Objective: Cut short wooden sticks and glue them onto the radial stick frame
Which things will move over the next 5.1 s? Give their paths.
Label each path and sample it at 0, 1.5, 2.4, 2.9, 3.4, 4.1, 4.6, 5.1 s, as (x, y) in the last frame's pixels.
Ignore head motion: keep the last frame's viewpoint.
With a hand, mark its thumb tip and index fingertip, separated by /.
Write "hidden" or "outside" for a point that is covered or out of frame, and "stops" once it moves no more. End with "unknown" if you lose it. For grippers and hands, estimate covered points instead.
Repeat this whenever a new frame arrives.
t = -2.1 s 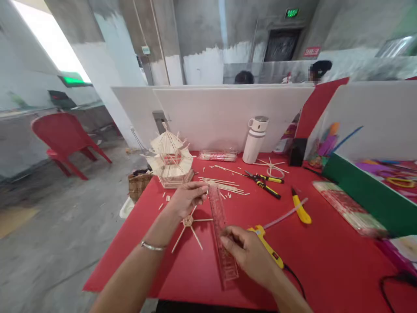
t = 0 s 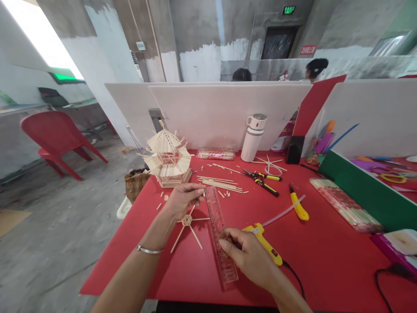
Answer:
clear plastic ruler: (221, 234) (211, 249) (213, 250) (204, 252) (204, 198) (206, 191) (206, 192) (209, 203)
short wooden stick piece: (204, 191) (181, 217) (183, 216) hidden hidden hidden hidden hidden
left hand: (205, 192)/(204, 189) (186, 218)/(182, 216) (183, 218)/(183, 218) (180, 219)/(183, 216) (186, 218)/(182, 215) (186, 219)/(183, 215) (186, 220)/(184, 217) (185, 217)/(181, 216)
right hand: (221, 241)/(222, 249) (211, 258)/(211, 265) (214, 258)/(212, 264) (206, 262)/(204, 268) (204, 205)/(204, 207) (205, 199)/(205, 200) (206, 200)/(205, 201) (211, 208)/(211, 212)

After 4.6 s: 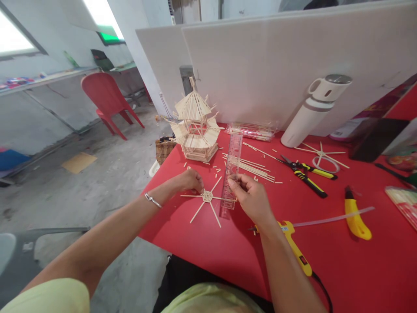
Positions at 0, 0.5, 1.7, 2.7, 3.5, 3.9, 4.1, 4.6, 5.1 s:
clear plastic ruler: (232, 171) (231, 182) (255, 179) (273, 176) (233, 191) stops
long wooden stick: hidden hidden hidden (239, 153) (222, 188) stops
left hand: (205, 193)/(202, 189) (203, 191)/(200, 188) (207, 172)/(209, 172) (256, 138)/(256, 141) (238, 155)/(232, 150) (237, 157)/(234, 150) (240, 157)/(236, 150) (238, 155)/(235, 152) (236, 153)/(233, 153)
right hand: (230, 180)/(228, 180) (233, 188)/(232, 192) (254, 184)/(252, 187) (271, 186)/(263, 185) (231, 204)/(229, 210) stops

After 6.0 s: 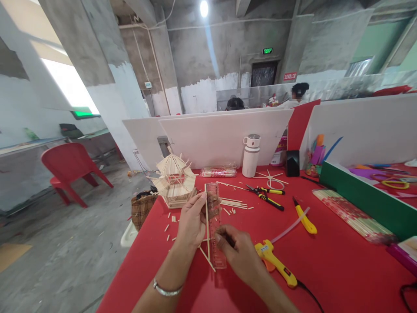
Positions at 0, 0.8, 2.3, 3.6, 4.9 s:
clear plastic ruler: (216, 225) (216, 226) (224, 204) stops
yellow and black snips: (265, 195) (265, 195) (260, 189) (217, 223) (215, 231)
long wooden stick: (207, 223) (206, 224) (194, 233) (184, 218) (187, 221)
left hand: (210, 195)/(208, 195) (208, 196)/(207, 196) (203, 208)/(203, 210) (191, 207)/(194, 211) (192, 217)/(194, 229)
right hand: (217, 235)/(218, 244) (216, 237)/(216, 246) (257, 203)/(259, 192) (217, 248)/(214, 209) (217, 258)/(212, 223)

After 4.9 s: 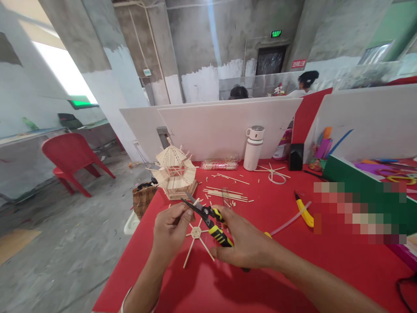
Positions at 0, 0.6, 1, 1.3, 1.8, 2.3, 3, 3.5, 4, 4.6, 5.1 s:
yellow and black snips: (214, 224) (216, 223) (217, 225) (215, 221) (216, 223) (207, 261) (182, 292) (176, 288) (172, 283) (179, 278) (200, 261)
long wooden stick: (186, 214) (188, 211) (189, 213) (188, 212) (190, 214) (184, 249) (160, 286) (158, 280) (157, 280) (153, 277) (146, 273)
left hand: (192, 210)/(194, 222) (194, 209)/(196, 212) (197, 211)/(193, 226) (197, 208)/(197, 216) (196, 211)/(197, 219) (193, 245)/(188, 264) (171, 270)/(168, 288) (168, 263)/(167, 280) (169, 261)/(168, 278) (166, 256)/(170, 263) (176, 245)/(180, 247)
right hand: (216, 251)/(212, 216) (227, 249)/(219, 228) (227, 249)/(218, 227) (225, 247)/(218, 225) (227, 249)/(221, 230) (222, 296)/(209, 260) outside/(192, 299) outside/(188, 310) (196, 312)/(180, 312) (196, 285)/(182, 307) (219, 282)/(202, 271)

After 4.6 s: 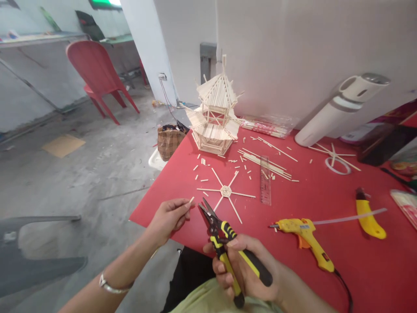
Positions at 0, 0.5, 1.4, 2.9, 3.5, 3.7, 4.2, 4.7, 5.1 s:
yellow and black snips: (225, 241) (264, 238) (241, 243) (235, 247) stops
long wooden stick: (179, 215) (173, 209) (182, 195) (176, 218) (199, 227) (200, 227) (202, 223) (203, 220) (201, 217)
short wooden stick piece: hidden hidden (208, 209) hidden (220, 201) (220, 198) (219, 194) (218, 194) (216, 194)
left hand: (195, 202)/(195, 207) (205, 195)/(206, 196) (198, 193)/(195, 200) (203, 198)/(197, 201) (218, 197)/(221, 211) (219, 197)/(221, 207) (222, 197)/(218, 211) (221, 200)/(215, 214) (219, 199)/(213, 213)
right hand: (232, 245)/(211, 253) (270, 259)/(238, 232) (239, 271)/(237, 227) (234, 200)/(233, 203) (225, 195)/(222, 204) (224, 191)/(222, 199) (221, 197)/(217, 192) (219, 199)/(215, 195) (216, 198)/(214, 195)

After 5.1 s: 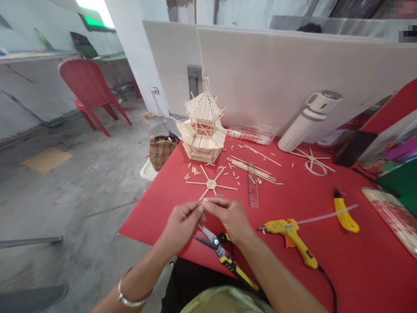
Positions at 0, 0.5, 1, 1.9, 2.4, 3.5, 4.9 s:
yellow and black snips: (222, 250) (222, 250) (222, 250) (222, 250) (222, 250) (205, 222) (205, 233)
long wooden stick: (190, 224) (190, 225) (190, 226) (185, 217) (179, 218) (171, 213) (174, 225)
short wooden stick piece: (204, 201) (205, 201) (205, 201) (201, 208) stops
left hand: (206, 205)/(202, 220) (208, 206)/(203, 221) (206, 205)/(206, 214) (197, 202)/(194, 216) (190, 204)/(190, 213) (178, 204)/(179, 215) (180, 221)/(174, 239)
right hand: (204, 204)/(202, 201) (206, 202)/(204, 204) (207, 200)/(206, 200) (203, 202)/(201, 208) (240, 279)/(242, 237) (222, 254)/(213, 207) (222, 267)/(206, 222)

